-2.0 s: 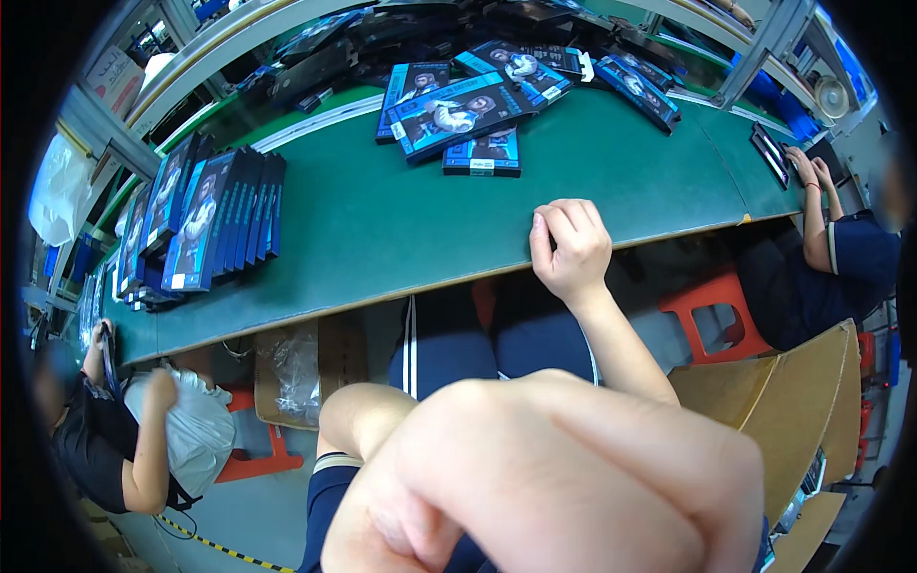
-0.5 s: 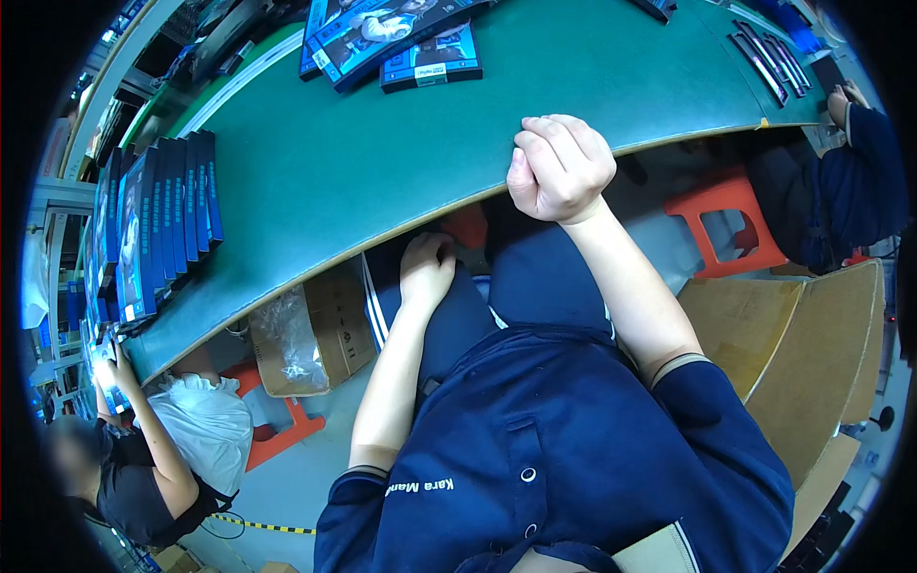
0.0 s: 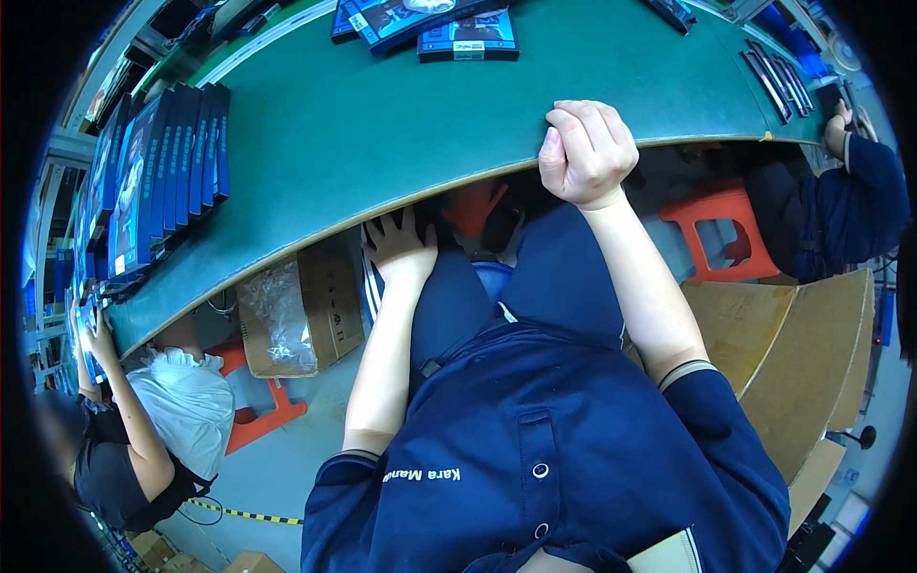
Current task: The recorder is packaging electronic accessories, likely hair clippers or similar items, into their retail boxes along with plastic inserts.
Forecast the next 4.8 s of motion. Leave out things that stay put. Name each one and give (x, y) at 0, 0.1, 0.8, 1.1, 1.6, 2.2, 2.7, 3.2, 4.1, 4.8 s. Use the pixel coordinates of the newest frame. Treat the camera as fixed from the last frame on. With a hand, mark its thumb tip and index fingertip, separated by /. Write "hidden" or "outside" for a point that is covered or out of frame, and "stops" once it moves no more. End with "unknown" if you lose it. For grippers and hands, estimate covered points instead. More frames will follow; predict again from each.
left hand: (429, 229)/(403, 202) (429, 228)/(399, 202) (416, 234)/(367, 221) (403, 246)/(359, 223) (480, 109)/(466, 108) (461, 58)/(444, 69) (547, 108)/(457, 89) (544, 155)/(490, 62) (556, 97)/outside (557, 87)/outside
right hand: (550, 125)/(553, 113) (551, 124)/(554, 113) (554, 125)/(554, 113) (556, 127)/(555, 115) (558, 134)/(558, 118) (560, 143)/(558, 123) (570, 145)/(569, 125) stops

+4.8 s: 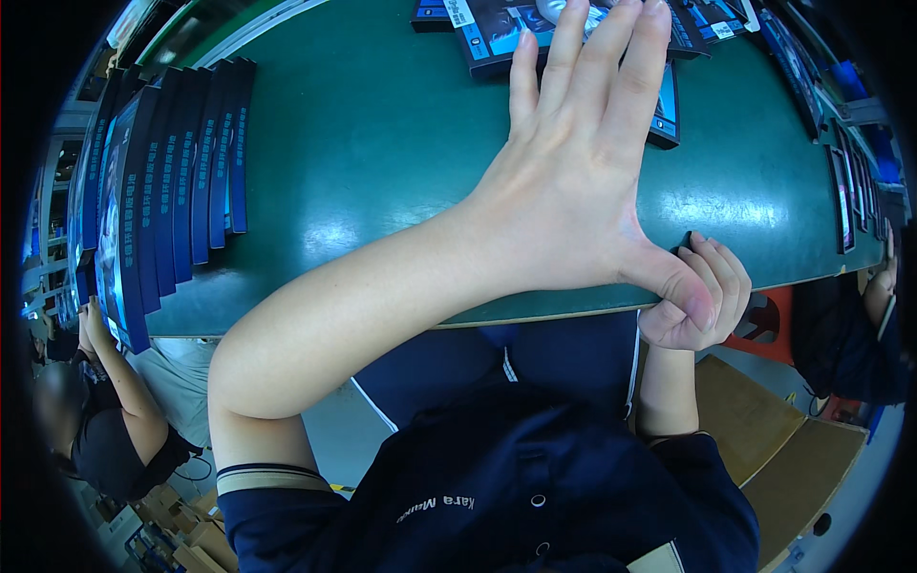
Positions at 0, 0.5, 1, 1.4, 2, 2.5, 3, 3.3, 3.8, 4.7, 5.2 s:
left hand: (713, 236)/(693, 44) (706, 226)/(679, 43) (679, 303)/(615, 231) (640, 351)/(721, 125) (714, 217)/(672, 172) (693, 266)/(624, 204) (728, 252)/(614, 218) (701, 247)/(636, 182) (732, 210)/(628, 174) (743, 358)/(608, 235) (751, 357)/(642, 161)
right hand: (681, 284)/(689, 248) (686, 277)/(689, 245) (683, 277)/(687, 248) (690, 275)/(689, 246) (687, 275)/(687, 245) (687, 274)/(687, 246) (688, 275)/(688, 246) (687, 275)/(688, 246) (690, 274)/(688, 245) (681, 254)/(685, 248) (680, 255)/(690, 250)

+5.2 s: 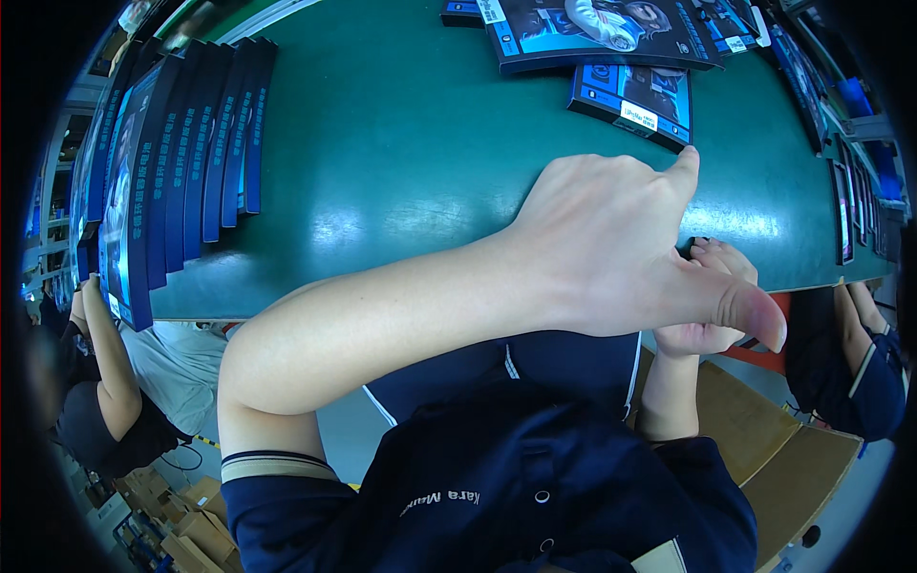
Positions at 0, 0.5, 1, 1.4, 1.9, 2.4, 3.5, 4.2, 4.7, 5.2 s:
left hand: (756, 348)/(653, 163) (756, 361)/(652, 159) (698, 310)/(660, 36) (698, 298)/(646, 32) (689, 263)/(607, 10) (658, 244)/(606, 8) unknown
right hand: (686, 255)/(695, 251) (679, 252)/(702, 251) (529, 374)/(559, 317) (501, 369)/(534, 288) (511, 372)/(542, 329) (806, 307)/(787, 167) (701, 305)/(735, 154) (822, 317)/(752, 153) (813, 310)/(735, 147) (744, 275)/(723, 145)

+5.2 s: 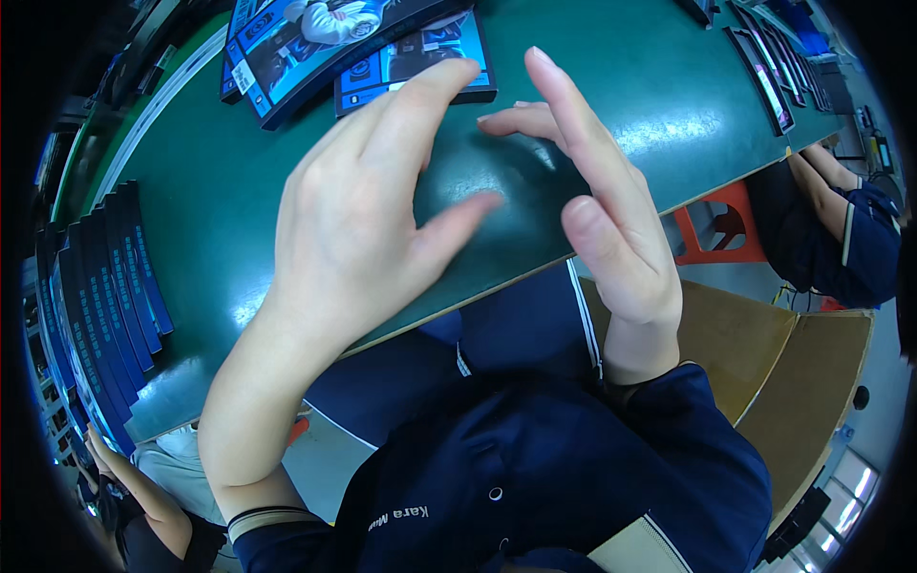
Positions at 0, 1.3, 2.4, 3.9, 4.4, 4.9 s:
left hand: (493, 210)/(476, 60) (490, 169)/outside (60, 261)/outside unknown
right hand: (585, 216)/(532, 66) (547, 240)/(552, 61) (715, 222)/(631, 43) unknown

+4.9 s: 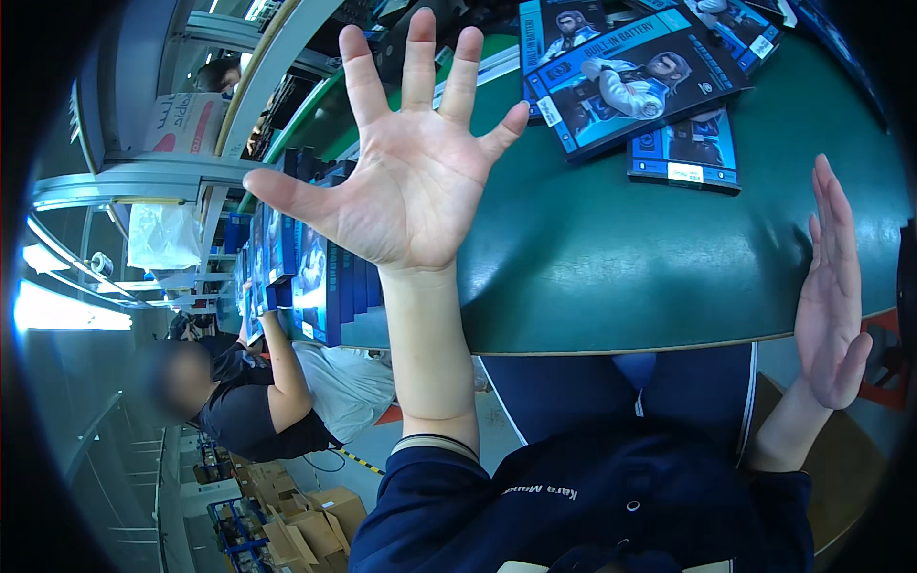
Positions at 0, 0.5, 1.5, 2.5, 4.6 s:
left hand: (241, 198)/(348, 23) (556, 164)/(411, 7) (237, 213)/(302, 44) (232, 228)/(284, 54) (232, 139)/(309, 67)

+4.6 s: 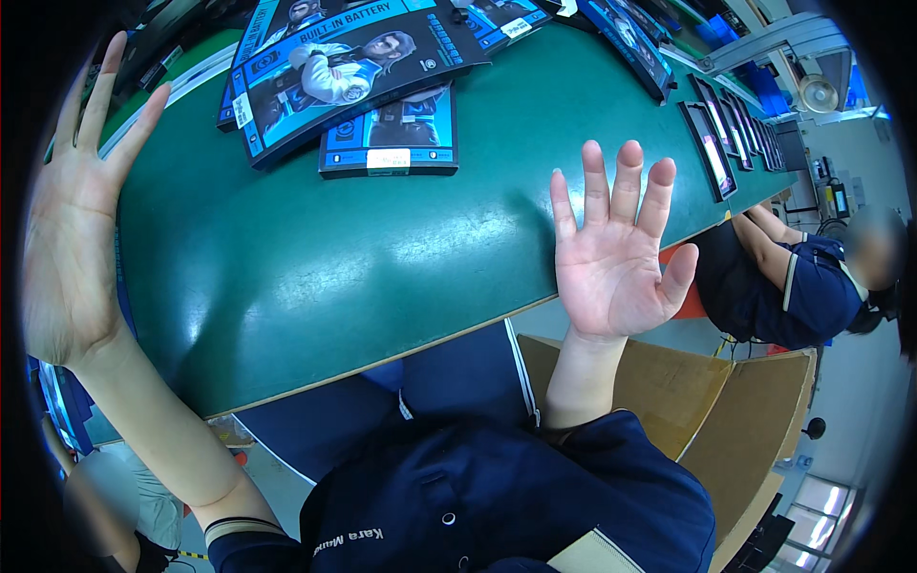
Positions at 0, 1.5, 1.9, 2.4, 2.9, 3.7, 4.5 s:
right hand: (702, 255)/(662, 150) (597, 262)/(666, 145) (557, 266)/(628, 187) (537, 264)/(592, 176) (524, 266)/(575, 173) stops

